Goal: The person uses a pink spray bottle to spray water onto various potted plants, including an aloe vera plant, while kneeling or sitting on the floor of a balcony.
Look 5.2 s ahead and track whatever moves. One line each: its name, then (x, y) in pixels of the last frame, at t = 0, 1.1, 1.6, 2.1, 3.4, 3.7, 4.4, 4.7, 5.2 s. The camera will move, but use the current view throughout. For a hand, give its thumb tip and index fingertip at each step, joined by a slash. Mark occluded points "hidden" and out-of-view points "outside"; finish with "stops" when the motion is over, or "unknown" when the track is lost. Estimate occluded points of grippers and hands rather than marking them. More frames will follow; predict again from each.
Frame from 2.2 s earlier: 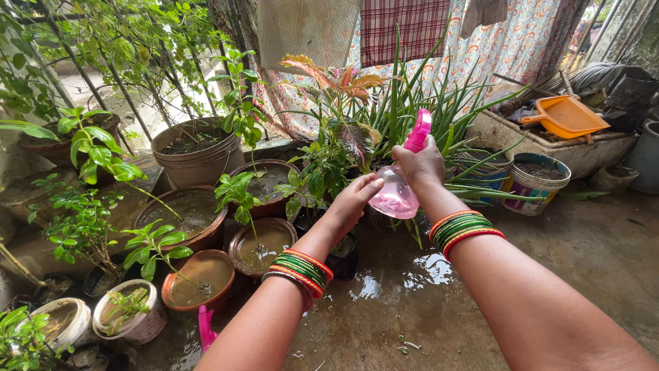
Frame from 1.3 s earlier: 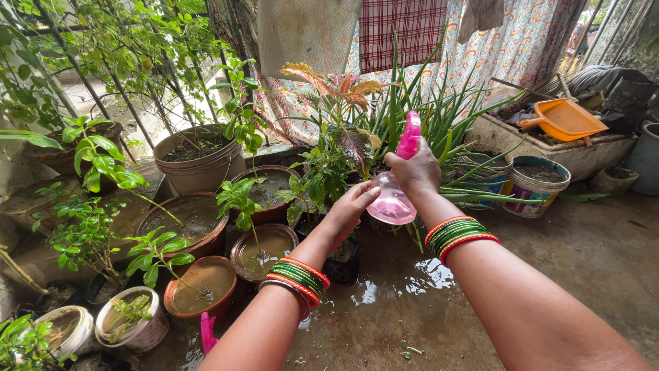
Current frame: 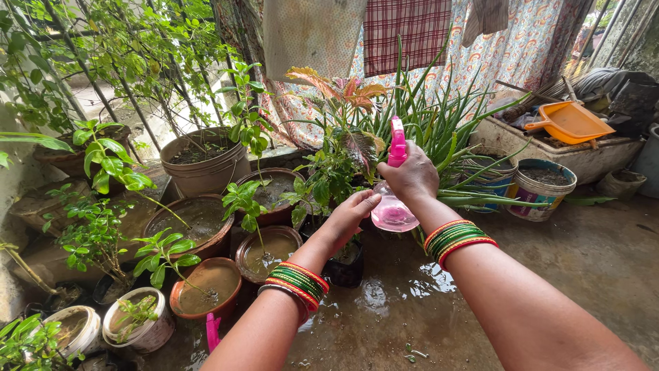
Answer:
pink spray bottle: (394, 181) (396, 179) (396, 176) (396, 176) (380, 178) (370, 179) (341, 184) (326, 185) (301, 192)
left hand: (377, 196)/(376, 193) (375, 194)/(372, 187) (373, 193)/(370, 182) (372, 193)/(370, 183) (356, 196)/(356, 187) (348, 198)/(346, 188) (321, 204)/(318, 193) (304, 207)/(302, 196) (280, 216)/(279, 205)
right hand: (381, 165)/(400, 154) (384, 161)/(402, 151) (386, 158)/(403, 150) (387, 158)/(401, 146) (368, 161)/(384, 152) (359, 163)/(373, 153) (326, 167)/(343, 155) (310, 170)/(324, 155) (285, 178)/(296, 161)

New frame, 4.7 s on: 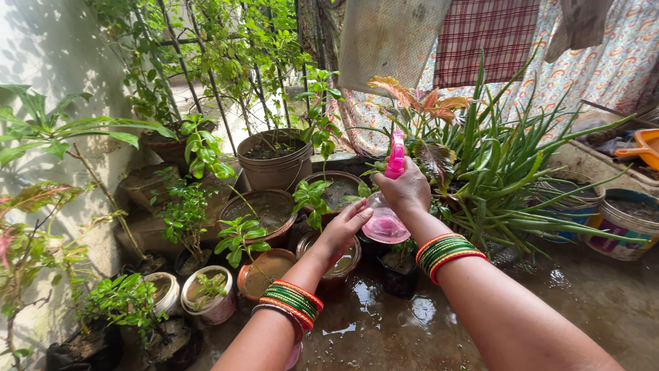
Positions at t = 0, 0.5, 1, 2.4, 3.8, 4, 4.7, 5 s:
pink spray bottle: (390, 192) (364, 197) (365, 202) (399, 195) (423, 190) (430, 190) (446, 183) (447, 184)
left hand: (368, 210)/(363, 201) (344, 216)/(341, 207) (349, 219)/(345, 210) (382, 216)/(374, 200) (408, 212)/(393, 195) (414, 212)/(401, 195) (420, 206)/(414, 192) (420, 205)/(415, 192)
right hand: (376, 176)/(391, 163) (352, 181)/(363, 167) (351, 189)/(365, 179) (387, 181)/(401, 172) (415, 172)/(429, 167) (422, 171)/(437, 162) (442, 164)/(457, 156) (443, 165)/(460, 159)

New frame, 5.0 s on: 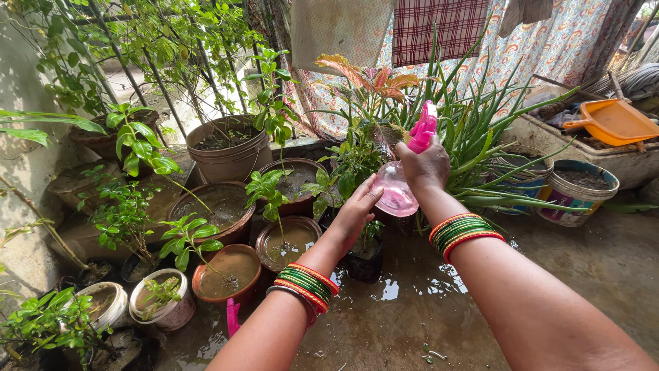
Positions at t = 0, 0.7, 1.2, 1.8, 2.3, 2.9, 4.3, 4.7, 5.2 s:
pink spray bottle: (406, 165) (398, 166) (381, 169) (355, 172) (322, 174) (307, 180) (327, 200) (323, 204) (316, 197)
left hand: (378, 188)/(375, 175) (374, 189)/(370, 176) (371, 197)/(355, 172) (366, 211)/(327, 171) (344, 215)/(293, 173) (330, 212)/(289, 181) (352, 227)/(314, 205) (349, 231)/(313, 211) (341, 228)/(306, 200)
right hand: (400, 146)/(418, 139) (390, 147)/(405, 134) (372, 149)/(388, 142) (342, 150)/(351, 138) (309, 158)/(318, 143) (293, 173)/(308, 150) (309, 193)/(314, 174) (305, 201)/(310, 186) (302, 191)/(311, 170)

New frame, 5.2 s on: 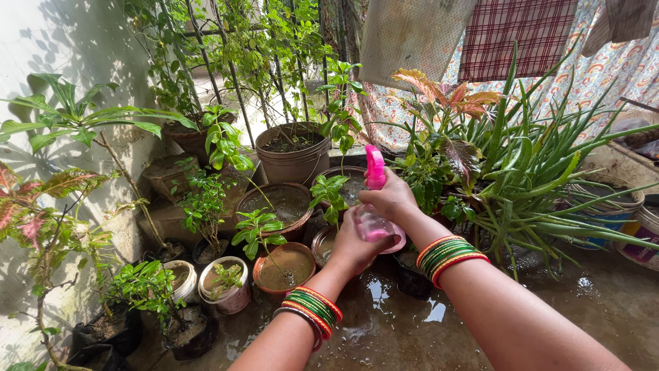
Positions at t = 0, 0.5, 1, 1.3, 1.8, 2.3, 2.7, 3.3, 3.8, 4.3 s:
pink spray bottle: (375, 205) (380, 188) (406, 193) (414, 196) (423, 194) (432, 192) (437, 191) (448, 187) stops
left hand: (399, 238)/(364, 207) (396, 230)/(356, 183) (422, 233)/(386, 191) (430, 237)/(392, 194) (432, 236)/(394, 191) (440, 231)/(405, 195) (444, 231)/(409, 194) (450, 228)/(417, 188) (448, 229)/(417, 189) (444, 229)/(415, 191)
right hand: (361, 197)/(371, 179) (369, 177)/(380, 161) (395, 182)/(408, 168) (404, 187)/(418, 171) (413, 181)/(434, 164) (425, 176)/(454, 160) (429, 175)/(458, 159) (440, 172)/(469, 155) stops

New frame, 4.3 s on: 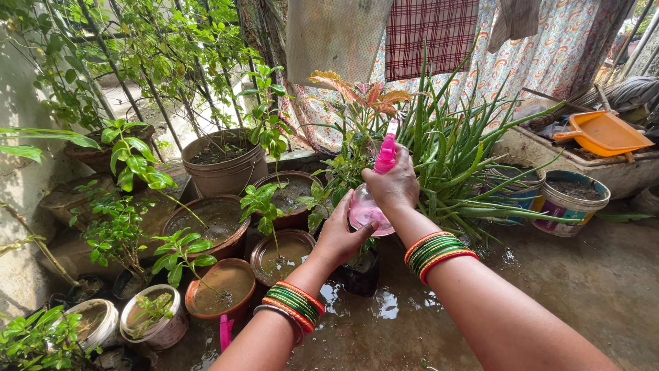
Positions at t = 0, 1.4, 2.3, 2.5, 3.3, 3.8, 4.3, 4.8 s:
pink spray bottle: (377, 183) (350, 186) (303, 198) (295, 202) (280, 205) (260, 211) (258, 214) (264, 211)
left hand: (377, 225)/(349, 189) (356, 226)/(324, 192) (328, 242)/(276, 194) (321, 242)/(265, 198) (311, 247)/(266, 206) (292, 251)/(256, 212) (287, 248)/(261, 217) (296, 244)/(254, 212)
right hand: (369, 172)/(395, 148) (338, 173)/(360, 158) (288, 187)/(301, 168) (274, 195)/(288, 167) (262, 200)/(273, 178) (242, 208)/(248, 183) (236, 218)/(242, 186) (245, 210)/(247, 182)

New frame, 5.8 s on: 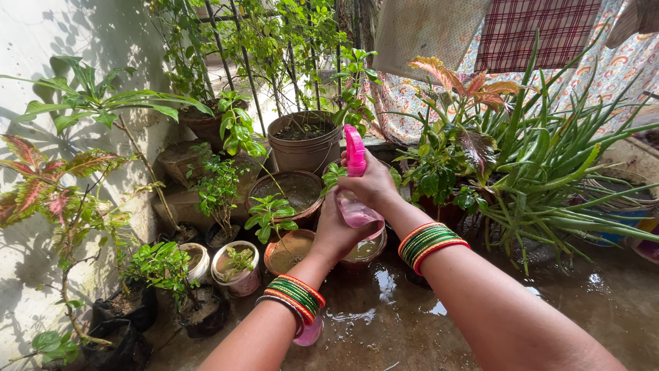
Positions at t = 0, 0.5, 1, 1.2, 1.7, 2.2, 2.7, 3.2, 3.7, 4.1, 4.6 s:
pink spray bottle: (356, 188) (369, 188) (378, 187) (384, 186) (405, 181) (417, 183) (425, 184) (448, 176) (465, 182) (471, 185) (484, 178)
left hand: (384, 224)/(346, 184) (396, 226)/(358, 185) (404, 226)/(367, 185) (410, 222)/(372, 181) (424, 219)/(385, 184) (435, 220)/(395, 187) (442, 223)/(410, 192) (455, 216)/(420, 171) (474, 225)/(434, 183) (479, 228)/(442, 186) (482, 218)/(454, 181)
right hand: (339, 180)/(346, 155) (352, 181)/(360, 158) (362, 182)/(375, 154) (367, 178)/(382, 158) (394, 169)/(413, 152) (405, 172)/(424, 154) (413, 172)/(432, 152) (439, 162)/(465, 150) (455, 168)/(485, 150) (463, 170)/(493, 153) (474, 163)/(500, 154)

